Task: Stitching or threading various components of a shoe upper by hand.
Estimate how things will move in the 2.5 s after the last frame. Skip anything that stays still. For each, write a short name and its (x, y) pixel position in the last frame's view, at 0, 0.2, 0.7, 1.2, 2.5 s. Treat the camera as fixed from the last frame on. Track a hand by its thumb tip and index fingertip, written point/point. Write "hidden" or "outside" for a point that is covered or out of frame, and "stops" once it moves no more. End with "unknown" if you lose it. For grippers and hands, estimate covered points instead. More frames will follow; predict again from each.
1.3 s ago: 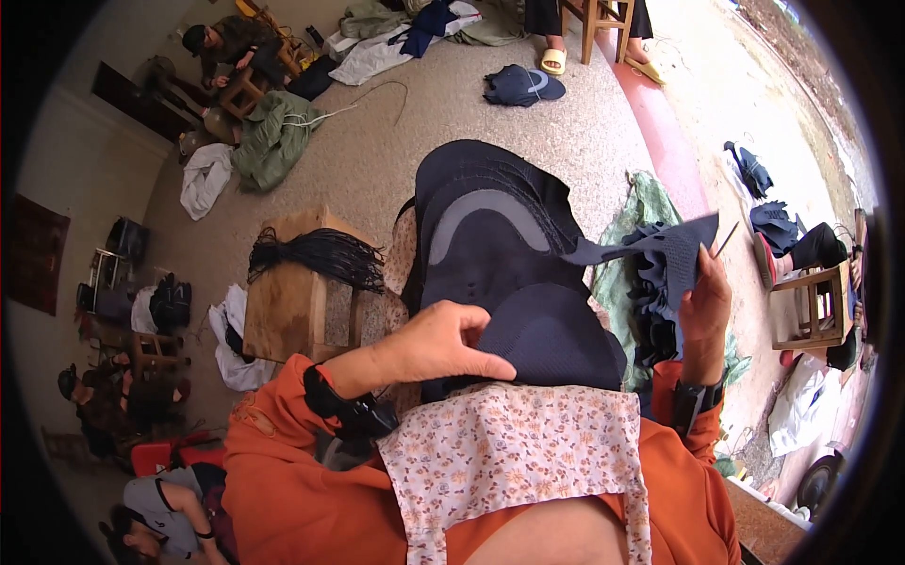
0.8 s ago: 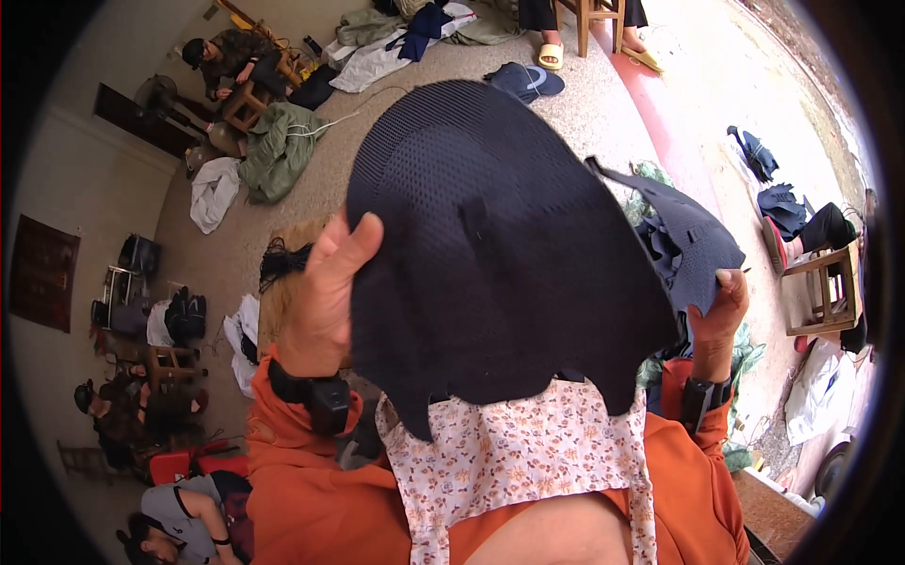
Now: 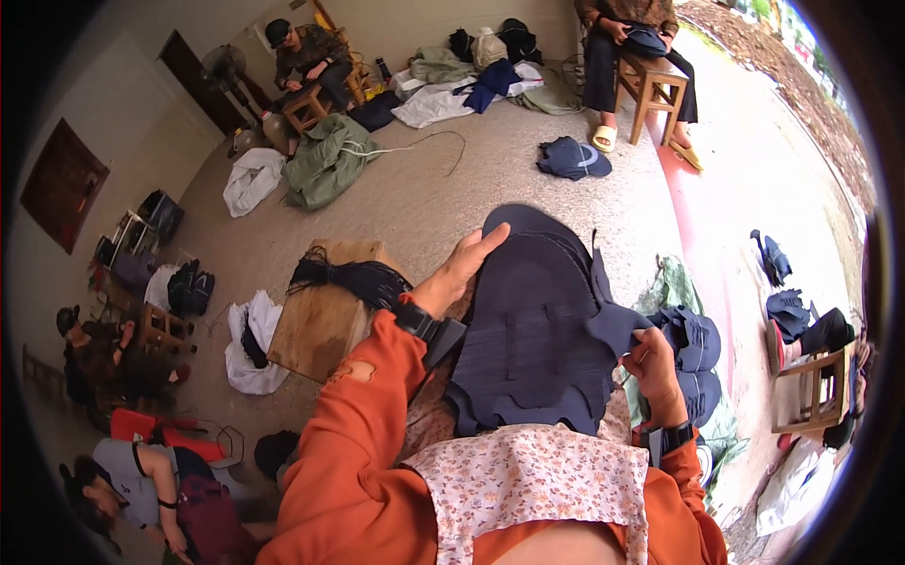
stack of navy shoe uppers: (520, 410) (520, 410) (537, 327) (536, 337) (315, 343)
navy fabric offcut strip: (612, 318) (629, 287) (631, 294) (622, 323) (605, 331)
left hand: (504, 227)/(513, 244) (515, 223)/(531, 237) (504, 246)/(522, 245) (489, 272)/(512, 286) (293, 343)/(305, 345)
right hand: (647, 328)/(640, 343) (657, 304)/(645, 313) (639, 305)/(630, 335) (623, 347)/(611, 349) (625, 337)/(626, 372)

